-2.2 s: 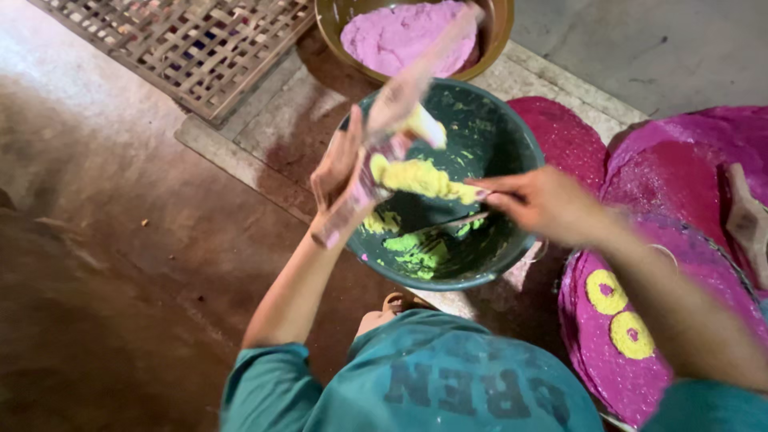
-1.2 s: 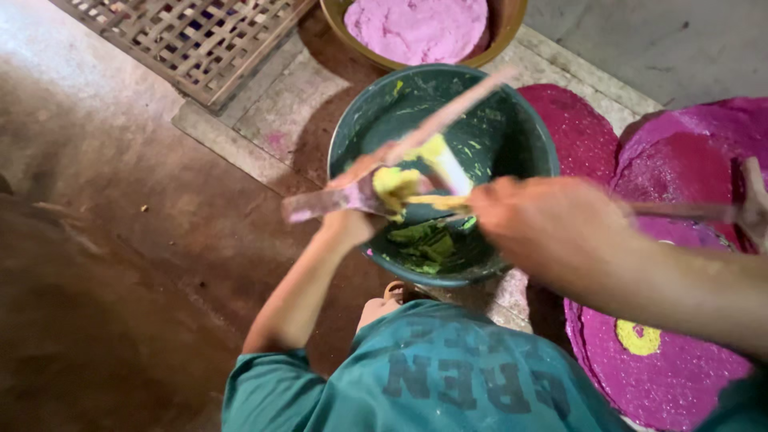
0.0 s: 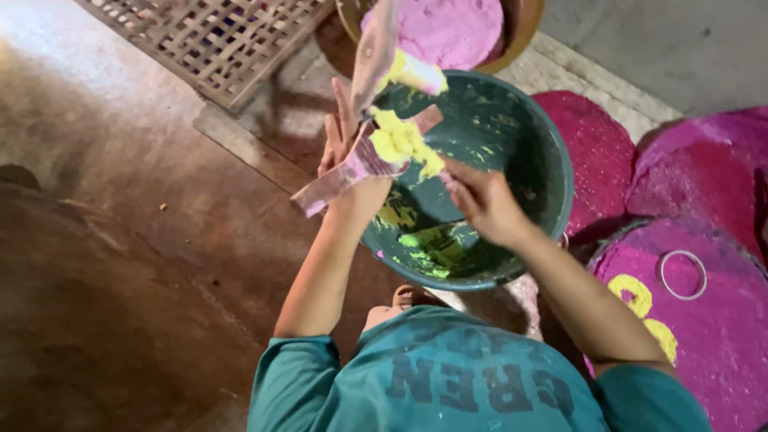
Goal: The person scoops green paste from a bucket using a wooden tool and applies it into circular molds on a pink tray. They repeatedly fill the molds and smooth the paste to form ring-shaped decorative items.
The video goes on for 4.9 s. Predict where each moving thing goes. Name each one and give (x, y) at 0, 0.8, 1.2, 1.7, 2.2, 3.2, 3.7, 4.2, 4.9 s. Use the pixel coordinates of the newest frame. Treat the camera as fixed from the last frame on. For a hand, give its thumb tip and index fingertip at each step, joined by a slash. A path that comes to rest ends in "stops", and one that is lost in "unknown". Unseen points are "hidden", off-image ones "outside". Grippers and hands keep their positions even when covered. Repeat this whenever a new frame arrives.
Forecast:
wooden dough press with brass barrel and plunger: (374, 132) (615, 274) (731, 417) outside outside outside outside (721, 278) (727, 268)
wooden spatula with yellow paste: (439, 172) (497, 189) (524, 197) stops
white ring mold: (683, 275) (683, 275) (683, 275) (683, 275) (683, 275) (668, 288) (662, 284) stops
round tray lined with pink mesh: (684, 318) (684, 318) (684, 318) outside (740, 315) (748, 284) stops
left hand: (396, 154)/(383, 123) (536, 298)/(559, 253) (707, 414)/(724, 387) (765, 314)/outside (603, 261)/(600, 243) (730, 281)/(735, 236) (732, 222)/(765, 214) (677, 185)/(689, 186) (687, 171)/(704, 180)
right hand: (449, 181)/(436, 155) (673, 280)/(734, 191) outside outside outside outside/(735, 406) outside/(740, 389) (760, 326)/(704, 337) (751, 308)/(713, 335)

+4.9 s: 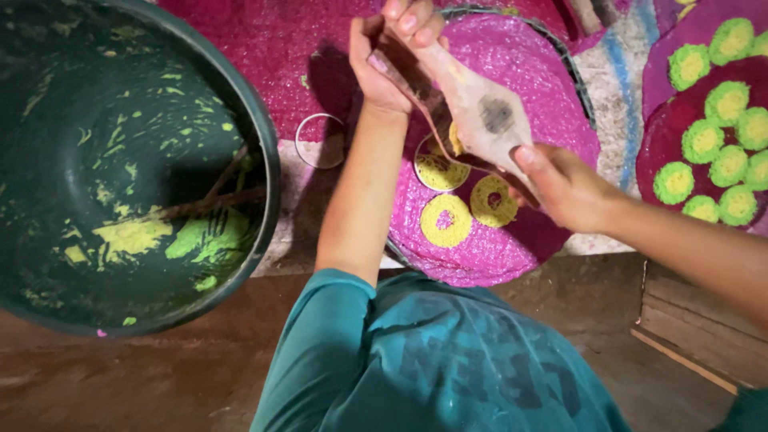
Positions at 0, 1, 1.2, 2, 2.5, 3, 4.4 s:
wooden dough press with brass barrel and plunger: (478, 118) (652, 150) (653, 144) (488, 75) (496, 74) (492, 83) (687, 167)
white ring mold: (442, 163) (448, 148) (460, 103) (455, 115) (455, 115) (455, 115) (503, 139)
left hand: (368, 18)/(390, 21) (442, 183)/(456, 92) (454, 141)/(463, 39) outside outside/(407, 1) (390, 3)/(403, 15) (484, 168)/(482, 154)
right hand: (521, 148)/(512, 183) (727, 210)/(609, 185) (716, 204)/(605, 182) (533, 90)/(527, 143) (539, 92)/(542, 129) (532, 98)/(537, 142) (703, 234)/(633, 219)

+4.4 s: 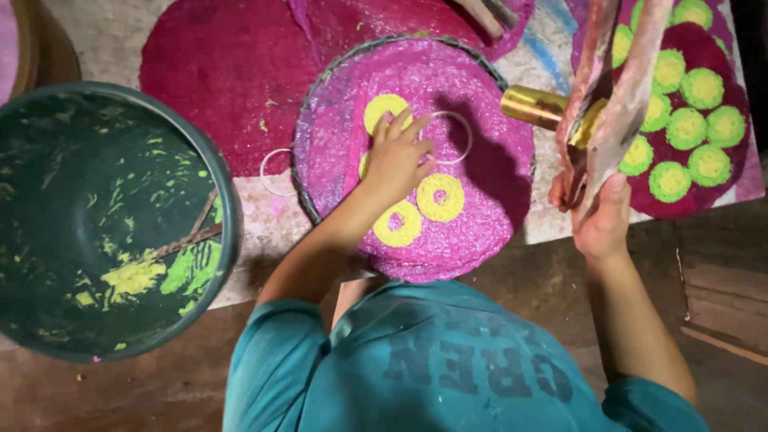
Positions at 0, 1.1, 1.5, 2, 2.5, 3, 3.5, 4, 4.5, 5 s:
wooden dough press with brass barrel and plunger: (596, 122) (459, 109) (437, 98) (501, 75) (586, 118) (621, 152) (618, 156) (614, 154) (616, 137) (473, 423)
white ring mold: (445, 137) (437, 133) (437, 133) (437, 133) (451, 135) (448, 144) (447, 143) (448, 140) (480, 144) (511, 149)
left hand: (435, 166)/(431, 154) (382, 61)/(391, 78) (361, 42)/(370, 61) (420, 48)/(439, 47) (442, 162)/(443, 162) (454, 135)/(456, 132) (462, 153)/(450, 111) (471, 157)/(454, 104) (574, 169)/(597, 113) (455, 429)/(438, 402)
right hand: (624, 180)/(570, 182) (497, 109)/(508, 137) (473, 107)/(479, 120) (545, 87)/(548, 113) (625, 155)/(577, 177) (641, 193)/(589, 203) (636, 200)/(593, 188) (636, 199)/(590, 199) (627, 202)/(634, 178) outside/(514, 371)

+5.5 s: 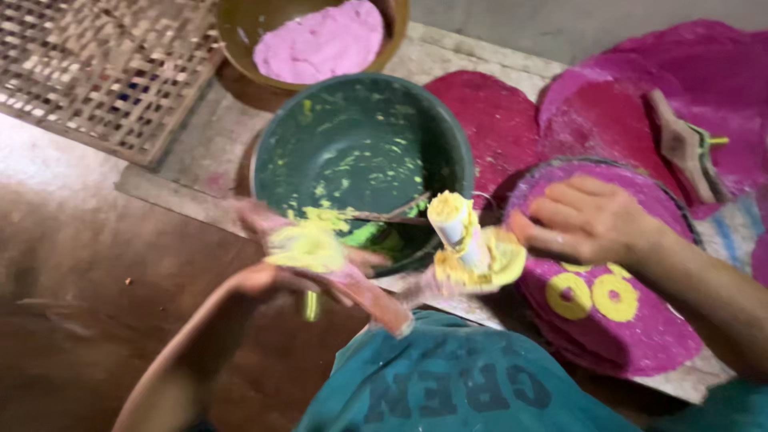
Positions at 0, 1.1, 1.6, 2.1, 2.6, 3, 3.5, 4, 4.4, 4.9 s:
wooden dough press with brass barrel and plunger: (396, 262) (343, 234) (215, 190) (238, 203) (239, 203) (239, 204) (243, 204) (245, 204) (239, 198) (272, 201)
wooden spatula with yellow paste: (378, 217) hidden (369, 213) (380, 226) (368, 190) (364, 216) (383, 186) (379, 210) (383, 216) (385, 188)
left hand: (324, 282)/(352, 267) (333, 274)/(354, 258) (250, 203)/(220, 181) (266, 208)/(226, 183) (273, 209)/(236, 181) (271, 208)/(240, 182) (275, 209)/(249, 184) (274, 207)/(247, 184) (269, 201)/(238, 178) (295, 215)/(275, 177)
right hand: (526, 231)/(519, 222) (400, 250)/(382, 253) (374, 230)/(376, 214) (391, 227)/(364, 222) (382, 205)/(363, 194) (382, 217)/(356, 207) (389, 198)/(374, 189) (387, 213)/(376, 211) (395, 214)/(375, 208) (410, 191)/(369, 175)

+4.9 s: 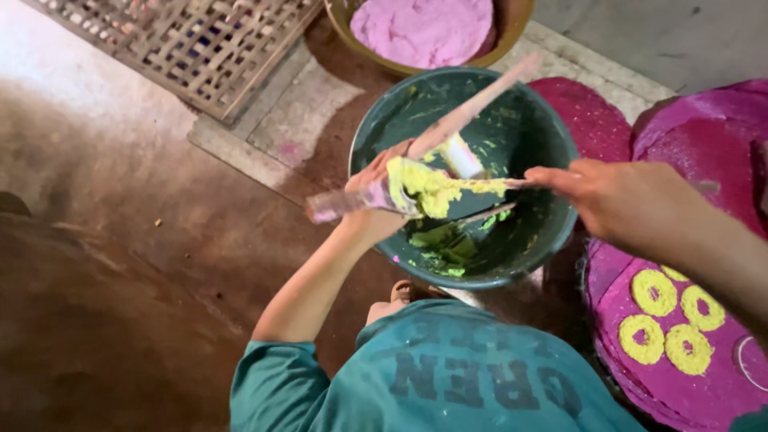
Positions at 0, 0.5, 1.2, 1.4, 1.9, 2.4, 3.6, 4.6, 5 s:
wooden dough press with brass barrel and plunger: (408, 174) (386, 121) (404, 117) (435, 125) (425, 111) (441, 144) (435, 137) (450, 129) (367, 86)
wooden spatula with yellow paste: (504, 184) (504, 135) (466, 197) (493, 172) (499, 184) (549, 166) (491, 131) (492, 186) (472, 188)
left hand: (427, 194)/(419, 150) (394, 152)/(394, 134) (415, 144)/(403, 105) (443, 153)/(438, 119) (445, 135)/(428, 95) (457, 163)/(459, 128) (454, 159)/(439, 113) (462, 151)/(451, 102) (390, 115)/(385, 111)
right hand: (572, 195)/(525, 169) (577, 177)/(555, 154) (483, 226)/(471, 199) (505, 201)/(496, 177) (516, 212)/(511, 185) (569, 180)/(547, 160) (539, 198)/(514, 137) (509, 209)/(508, 179) (507, 207)/(485, 190)

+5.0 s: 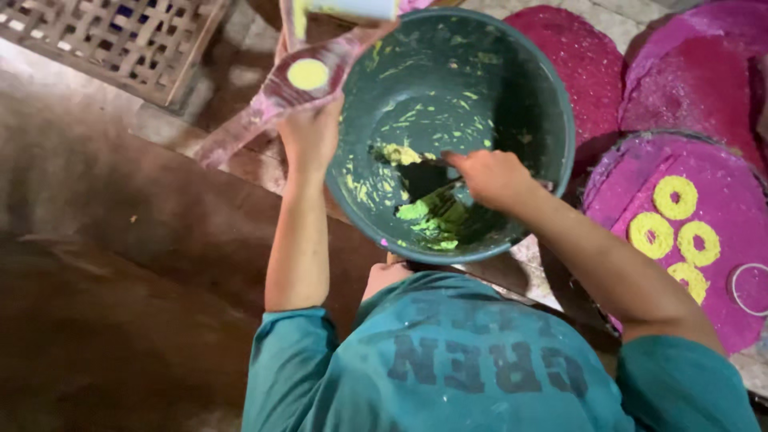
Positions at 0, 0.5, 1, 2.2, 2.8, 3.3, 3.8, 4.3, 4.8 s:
wooden dough press with brass barrel and plunger: (307, 66) (306, 113) (364, 143) (379, 160) (353, 135) (357, 105) (329, 127) (731, 319) (753, 361)
wooden spatula with yellow paste: (438, 160) (487, 149) (504, 89) (487, 182) (426, 157) (420, 151) (467, 168) (531, 192) (531, 192)
left hand: (338, 94)/(332, 91) (323, 156)/(314, 117) (344, 199)/(361, 161) (402, 178)/(390, 131) (381, 142)/(352, 106) (374, 120)/(349, 86) (350, 174)/(350, 141) (661, 331)/(658, 290) (694, 380)/(714, 332)
right hand: (476, 175)/(452, 160) (517, 164)/(497, 152) (567, 117)/(547, 83) (527, 188)/(510, 165) (460, 185)/(445, 154) (436, 174)/(424, 145) (425, 195)/(423, 145) outside outside

